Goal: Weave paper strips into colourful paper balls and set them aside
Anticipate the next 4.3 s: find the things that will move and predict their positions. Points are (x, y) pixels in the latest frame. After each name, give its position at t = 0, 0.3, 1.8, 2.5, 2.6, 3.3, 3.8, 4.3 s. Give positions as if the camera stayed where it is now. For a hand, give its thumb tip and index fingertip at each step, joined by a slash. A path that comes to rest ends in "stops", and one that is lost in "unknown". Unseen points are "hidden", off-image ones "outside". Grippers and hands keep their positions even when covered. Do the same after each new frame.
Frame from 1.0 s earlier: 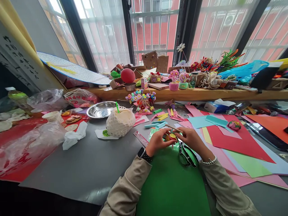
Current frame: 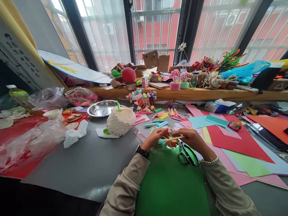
multicoloured woven paper ball: (171, 142) (171, 143) (166, 135) (166, 133) (167, 133) (173, 129) (171, 128) (168, 128)
thin wooden stick: (175, 138) (176, 138) (173, 142) (175, 137) (179, 135) (182, 125) (186, 125) (179, 130)
left hand: (170, 130)/(172, 136) (171, 134)/(173, 133) (166, 128)/(163, 128) (164, 126)/(162, 126) (164, 126)/(163, 127) (160, 122)/(168, 123) (171, 134)/(160, 116) (173, 135)/(169, 122)
right hand: (176, 135)/(172, 136) (176, 135)/(173, 135) (176, 136)/(170, 134) (179, 136)/(170, 128) (178, 134)/(172, 125) (180, 128)/(181, 130) (181, 127)/(176, 124) (179, 132)/(171, 123)

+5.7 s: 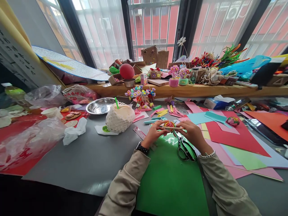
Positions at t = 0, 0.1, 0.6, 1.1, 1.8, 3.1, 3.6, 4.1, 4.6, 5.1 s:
multicoloured woven paper ball: (169, 127) (169, 126) (165, 123) (165, 124) (163, 123) (168, 127) stops
thin wooden stick: (172, 128) (172, 128) (174, 131) (177, 131) (170, 129) (170, 132) (193, 131) (192, 132) (194, 132) (192, 132)
left hand: (170, 132)/(169, 122) (169, 130)/(168, 120) (169, 129)/(165, 118) (170, 129)/(164, 119) (167, 129)/(164, 116) (172, 134)/(170, 121) (170, 128)/(170, 122) (170, 127)/(167, 120) (169, 130)/(170, 128) (168, 130)/(170, 130)
right hand: (176, 129)/(175, 128) (175, 129)/(176, 128) (171, 129)/(171, 128) (170, 128)/(172, 131) (174, 130)/(173, 131) (171, 132)/(171, 133) (172, 129)/(170, 131) (171, 129)/(171, 131) (172, 129)/(172, 130) (171, 131)/(172, 132)

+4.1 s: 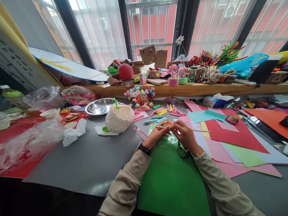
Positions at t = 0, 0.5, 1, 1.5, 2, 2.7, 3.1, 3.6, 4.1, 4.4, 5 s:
thin wooden stick: (192, 130) (194, 130) (191, 130) (189, 134) (170, 129) (167, 132) stops
left hand: (170, 126)/(167, 120) (169, 129)/(170, 127) (168, 129)/(170, 129) (169, 131)/(171, 131) (161, 122)/(162, 118) (164, 123)/(167, 121) (164, 124)/(169, 124) (166, 125)/(168, 123) (165, 125)/(167, 123) (165, 124)/(167, 122) (163, 122)/(164, 121)
right hand: (171, 128)/(171, 130) (171, 128)/(172, 129) (171, 130)/(171, 131) (169, 131)/(176, 134) (170, 130)/(178, 132) (168, 132)/(174, 133) (168, 132)/(174, 132) (169, 132)/(179, 135) (169, 130)/(177, 133) stops

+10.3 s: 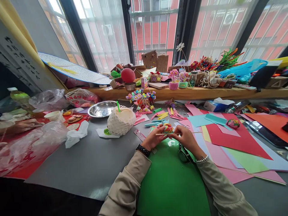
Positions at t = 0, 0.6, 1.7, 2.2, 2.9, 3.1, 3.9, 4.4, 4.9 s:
thin wooden stick: (168, 134) (168, 134) (176, 125) (177, 126) stops
left hand: (165, 127)/(166, 125) (165, 127)/(166, 125) (163, 124)/(165, 124) (170, 133)/(163, 117) (170, 134)/(168, 123) (170, 134)/(169, 124) (171, 135)/(170, 127) (171, 134)/(170, 127) (172, 136)/(169, 123)
right hand: (169, 133)/(177, 136) (168, 133)/(176, 135) (170, 132)/(171, 123) (172, 131)/(172, 122) (173, 134)/(172, 124) (173, 135)/(172, 125) (173, 132)/(173, 128) (172, 133)/(173, 129) (172, 134)/(171, 125)

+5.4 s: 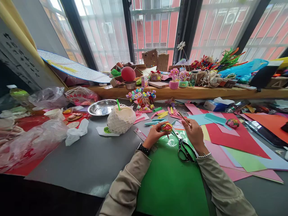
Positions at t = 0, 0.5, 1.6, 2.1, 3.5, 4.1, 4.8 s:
multicoloured woven paper ball: (166, 128) (165, 127) (165, 126) (173, 133) (170, 128) (172, 134) (173, 134)
thin wooden stick: (184, 119) (187, 116) (193, 138) stops
left hand: (171, 134)/(169, 122) (170, 132)/(167, 122) (169, 128)/(167, 125) (170, 130)/(167, 123) (168, 130)/(169, 129) (169, 131)/(171, 131) (169, 132)/(171, 132)
right hand: (183, 121)/(182, 120) (190, 121)/(188, 119) (171, 132)/(170, 130) (176, 126)/(179, 131) (171, 131)/(171, 132) (173, 131)/(169, 129) (173, 131)/(171, 130)

